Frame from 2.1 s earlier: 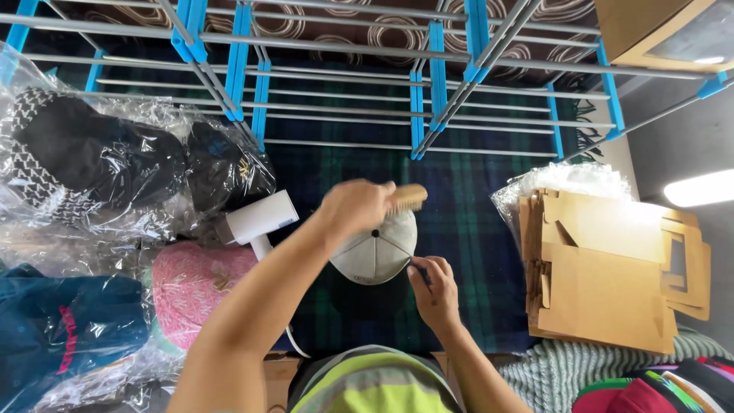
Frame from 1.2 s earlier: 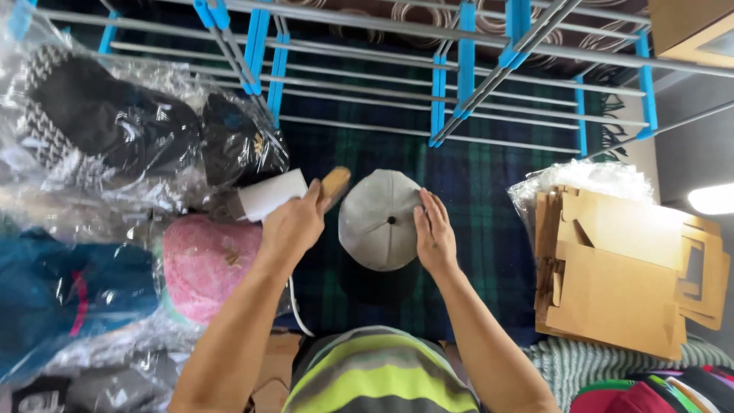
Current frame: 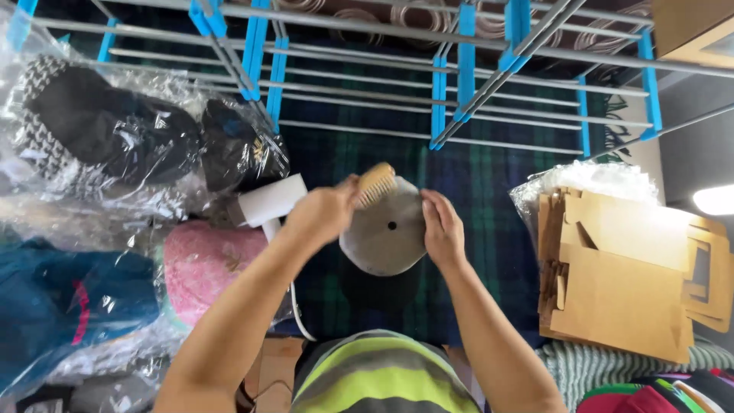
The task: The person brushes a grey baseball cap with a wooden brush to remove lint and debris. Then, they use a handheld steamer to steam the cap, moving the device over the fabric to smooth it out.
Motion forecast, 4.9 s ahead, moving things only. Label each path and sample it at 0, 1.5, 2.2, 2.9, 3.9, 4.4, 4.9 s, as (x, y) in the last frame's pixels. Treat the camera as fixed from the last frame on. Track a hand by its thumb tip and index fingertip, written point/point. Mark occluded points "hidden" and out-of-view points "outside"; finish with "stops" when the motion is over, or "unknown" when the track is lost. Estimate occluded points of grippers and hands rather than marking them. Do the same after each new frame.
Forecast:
wooden brush: (372, 186) (327, 252) (341, 264) (498, 280) (463, 246) stops
white handheld steamer: (271, 201) (271, 201) (271, 201) (271, 201) (274, 205) (269, 142) (397, 194)
left hand: (349, 196)/(352, 182) (326, 268)/(317, 254) (351, 288)/(342, 274) (293, 281)/(270, 268) (297, 229)/(285, 225) (279, 198)/(255, 173) (362, 223)/(352, 193)
right hand: (428, 201)/(422, 191) (422, 191)/(416, 182) (356, 322)/(356, 291) (503, 301)/(505, 307) (468, 270)/(479, 261) (414, 237)/(428, 210) (380, 241)/(418, 187)

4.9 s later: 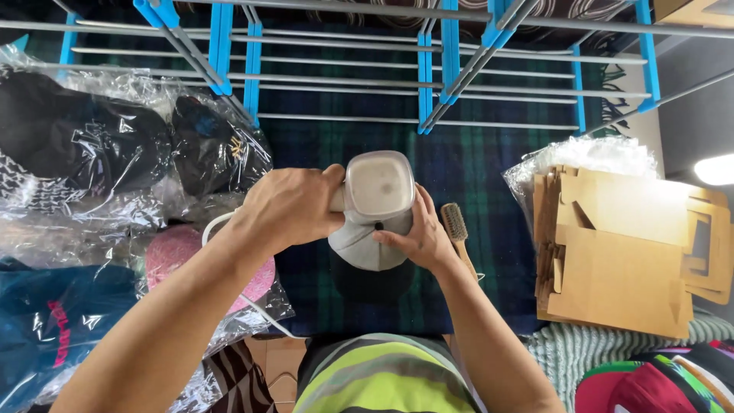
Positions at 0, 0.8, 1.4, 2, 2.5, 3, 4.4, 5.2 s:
white handheld steamer: (377, 189) (412, 174) (398, 170) (408, 169) (393, 169) (390, 179) (396, 157) (303, 160)
left hand: (343, 221)/(331, 190) (371, 198)/(367, 176) (356, 194)/(350, 172) (362, 189)/(361, 172) (356, 197)/(349, 178) (353, 207)/(343, 188) (362, 178)/(355, 177) (295, 183)/(284, 195)
right hand: (367, 236)/(405, 176) (378, 235)/(417, 185) (375, 237)/(416, 187) (377, 235)/(416, 188) (377, 234)/(417, 188) (375, 234)/(416, 186) (386, 225)/(417, 184) (391, 200)/(404, 171)

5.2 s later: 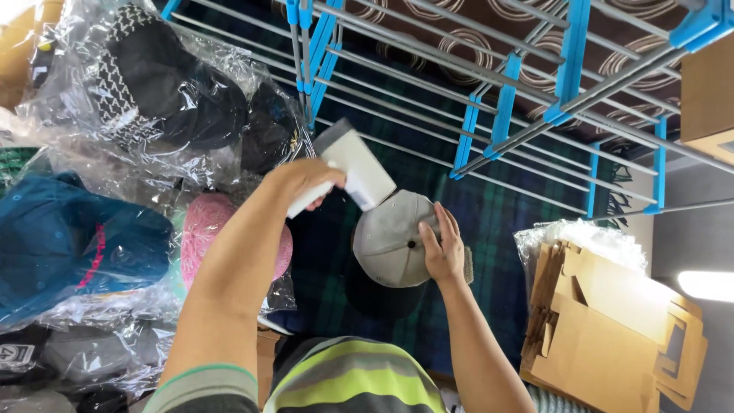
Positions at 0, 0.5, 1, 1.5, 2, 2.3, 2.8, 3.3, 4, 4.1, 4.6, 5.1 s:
white handheld steamer: (354, 168) (351, 166) (363, 166) (421, 176) (437, 153) (448, 155) (417, 194) (451, 196) (369, 198) (338, 214) (317, 225) (320, 219)
left hand: (344, 185)/(327, 193) (343, 184)/(329, 192) (345, 193)/(334, 188) (401, 200)/(384, 192) (424, 162)/(408, 148) (431, 163)/(419, 153) (386, 217)/(370, 200) (407, 209)/(405, 198) (345, 229)/(335, 232) (319, 237)/(310, 251) (319, 248)/(314, 254) (318, 241)/(314, 251)
right hand: (421, 225)/(437, 203) (422, 226)/(438, 204) (424, 224)/(437, 203) (435, 224)/(438, 208) (439, 222)/(439, 205) (438, 224)/(438, 208) (445, 223)/(439, 208) (447, 225)/(437, 215) (432, 219)/(435, 203) stops

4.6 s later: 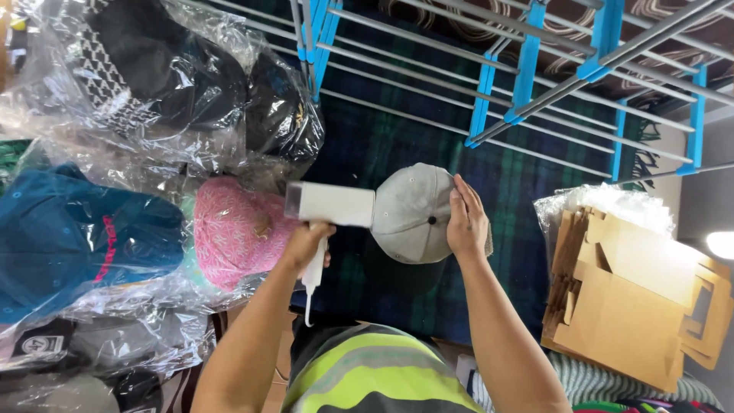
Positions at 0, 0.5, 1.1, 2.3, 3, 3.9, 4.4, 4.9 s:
white handheld steamer: (330, 205) (333, 200) (416, 192) (351, 183) (324, 215) (525, 211) (475, 176) (479, 185)
left hand: (334, 228)/(329, 235) (333, 222)/(329, 232) (393, 217)/(373, 206) (352, 205)/(350, 183) (322, 243)/(310, 239) (431, 163)/(433, 166) (423, 163)/(421, 174) (429, 162)/(418, 171)
right hand: (456, 192)/(458, 175) (456, 192)/(458, 175) (453, 194)/(454, 176) (456, 196)/(456, 179) (471, 207)/(474, 190) (521, 246)/(525, 235) (481, 210)/(498, 186) (495, 222)/(505, 186)

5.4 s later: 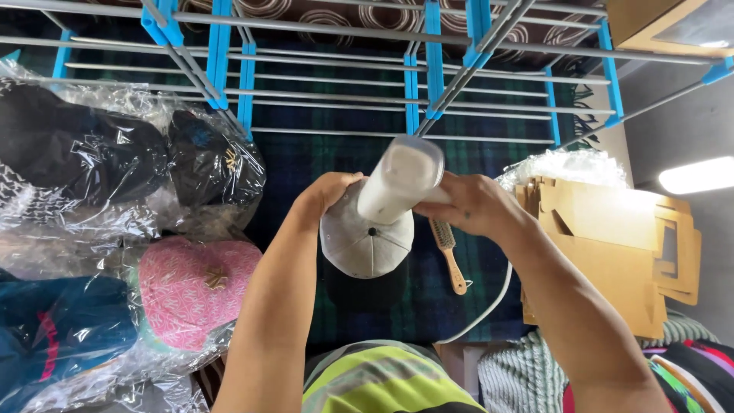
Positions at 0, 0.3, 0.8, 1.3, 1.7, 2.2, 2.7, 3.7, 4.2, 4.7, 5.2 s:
white handheld steamer: (401, 180) (441, 163) (414, 154) (445, 202) (436, 199) (427, 156) (461, 220) (420, 212) (422, 208) (447, 240) (458, 236)
right hand: (418, 213)/(431, 189) (455, 183)/(462, 188) (426, 183)/(442, 184) (458, 210)/(453, 227) (447, 208)/(445, 226) (442, 172)/(447, 184) (467, 238)/(464, 243) (422, 255)/(442, 225) (425, 251)/(449, 230) (449, 273)/(461, 284) (462, 255)/(453, 259)

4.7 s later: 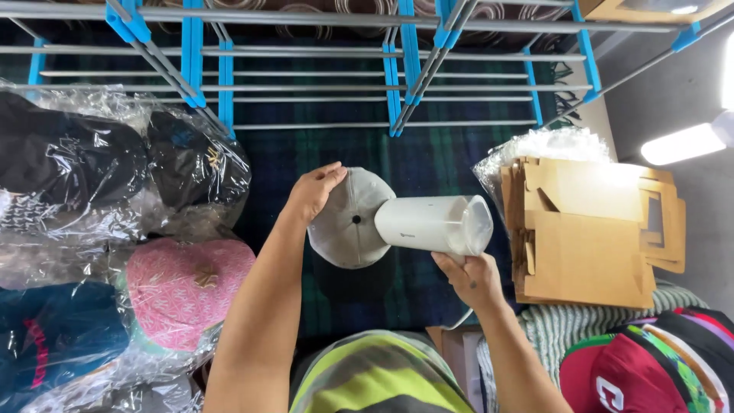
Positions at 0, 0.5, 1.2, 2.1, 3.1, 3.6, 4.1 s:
white handheld steamer: (435, 224) (446, 220) (437, 230) (408, 259) (428, 275) (336, 296) (317, 288)
left hand: (345, 171)/(341, 165) (345, 171)/(341, 167) (328, 172)/(318, 180) (304, 218)/(307, 222) (313, 265)/(315, 259) (307, 267)/(321, 267) (274, 266)/(316, 259)
right hand: (438, 256)/(451, 266) (451, 238)/(442, 244) (442, 248)/(433, 256) (407, 293)/(421, 291) (423, 296)/(444, 299) (357, 328)/(361, 296) (332, 311)/(351, 288)

